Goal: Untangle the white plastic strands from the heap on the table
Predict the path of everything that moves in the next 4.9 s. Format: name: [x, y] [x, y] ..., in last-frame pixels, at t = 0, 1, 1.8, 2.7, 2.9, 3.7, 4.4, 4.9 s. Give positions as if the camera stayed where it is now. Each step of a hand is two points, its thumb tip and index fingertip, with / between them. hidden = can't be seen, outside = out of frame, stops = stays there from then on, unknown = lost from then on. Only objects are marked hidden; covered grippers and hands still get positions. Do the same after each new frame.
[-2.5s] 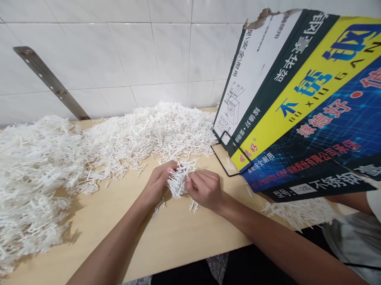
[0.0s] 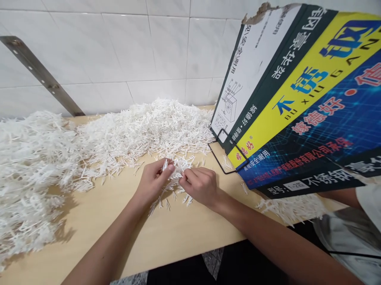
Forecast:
left hand: [172, 163]/[172, 171] [146, 151]/[144, 147] [153, 154]/[154, 156] [170, 161]/[169, 167] [164, 157]/[165, 163] [163, 153]/[157, 166] [179, 161]/[180, 166] [181, 162]/[174, 171]
right hand: [187, 172]/[190, 182] [188, 173]/[191, 185] [189, 169]/[195, 181] [191, 164]/[194, 177] [189, 168]/[194, 181] [191, 169]/[197, 181] [188, 165]/[190, 176] [182, 168]/[186, 173]

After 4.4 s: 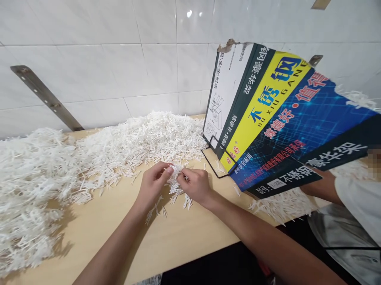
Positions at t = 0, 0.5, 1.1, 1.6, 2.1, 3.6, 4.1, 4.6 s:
tangled clump of white plastic strands: [175, 178] [174, 182] [173, 181] [172, 183] [174, 181] [178, 178] [190, 175] [181, 182]
left hand: [172, 167]/[173, 172] [174, 168]/[168, 177] [169, 171]/[170, 178] [165, 175]/[163, 183] [120, 158]/[127, 161] [131, 163]/[135, 160] [167, 182]/[170, 173] [171, 182]/[163, 198]
right hand: [181, 171]/[184, 181] [177, 174]/[180, 179] [179, 173]/[181, 179] [178, 174]/[181, 179] [185, 171]/[186, 178] [184, 168]/[186, 177] [192, 162]/[188, 173] [184, 170]/[194, 180]

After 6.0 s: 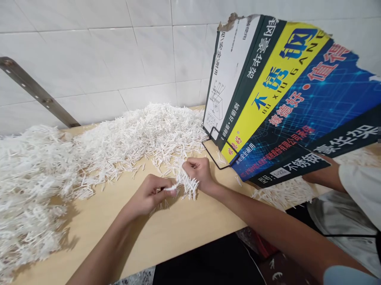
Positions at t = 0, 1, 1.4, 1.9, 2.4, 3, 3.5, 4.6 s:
tangled clump of white plastic strands: [186, 180] [187, 178] [183, 178] [182, 184] [179, 181] [178, 175] [178, 167] [173, 169]
left hand: [173, 190]/[162, 204] [179, 174]/[175, 165] [172, 172]/[169, 172] [173, 174]/[171, 170] [177, 173]/[175, 167] [158, 167]/[160, 171] [161, 165]/[165, 158] [161, 165]/[161, 170]
right hand: [184, 163]/[194, 172] [177, 162]/[180, 172] [180, 167]/[185, 169] [175, 174]/[188, 181] [178, 175]/[187, 184] [187, 159]/[192, 170] [187, 156]/[189, 165] [182, 161]/[186, 171]

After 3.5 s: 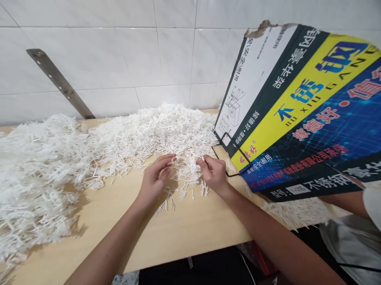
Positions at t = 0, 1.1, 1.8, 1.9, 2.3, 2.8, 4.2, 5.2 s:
tangled clump of white plastic strands: [190, 170] [184, 171] [188, 179] [187, 180] [182, 175] [184, 173] [183, 177] [184, 171]
left hand: [173, 166]/[177, 160] [172, 166]/[171, 171] [186, 173]/[182, 176] [187, 173]/[181, 179] [175, 166]/[177, 168] [172, 163]/[174, 167] [144, 158]/[146, 168] [184, 174]/[180, 166]
right hand: [199, 160]/[200, 169] [194, 165]/[197, 175] [191, 169]/[192, 177] [190, 171]/[191, 178] [188, 172]/[191, 180] [193, 167]/[200, 178] [191, 167]/[198, 177] [190, 171]/[188, 174]

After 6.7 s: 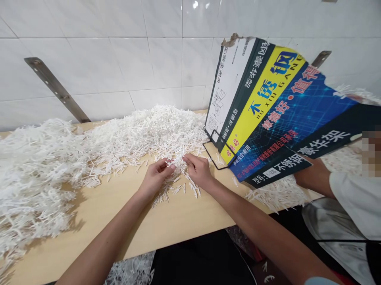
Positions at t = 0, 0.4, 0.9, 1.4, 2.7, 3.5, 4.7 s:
tangled clump of white plastic strands: [179, 165] [178, 164] [190, 165] [185, 162] [187, 163] [184, 165] [182, 167]
left hand: [176, 166]/[173, 168] [169, 166]/[172, 165] [147, 167]/[150, 161] [163, 165]/[170, 158] [142, 158]/[144, 157] [179, 173]/[175, 183] [180, 170]/[179, 160]
right hand: [185, 158]/[183, 164] [186, 158]/[184, 163] [200, 150]/[196, 156] [196, 149]/[191, 155] [198, 147]/[195, 154] [192, 149]/[189, 157] [188, 151]/[184, 159]

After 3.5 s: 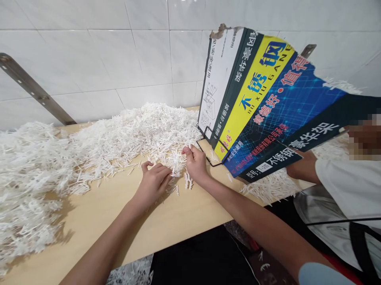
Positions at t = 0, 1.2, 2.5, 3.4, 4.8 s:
left hand: [173, 173]/[169, 183] [173, 170]/[171, 159] [141, 167]/[137, 179] [170, 173]/[170, 166] [159, 164]/[156, 177]
right hand: [185, 148]/[182, 155] [180, 150]/[177, 158] [188, 147]/[185, 155] [186, 147]/[184, 154] [191, 142]/[190, 150]

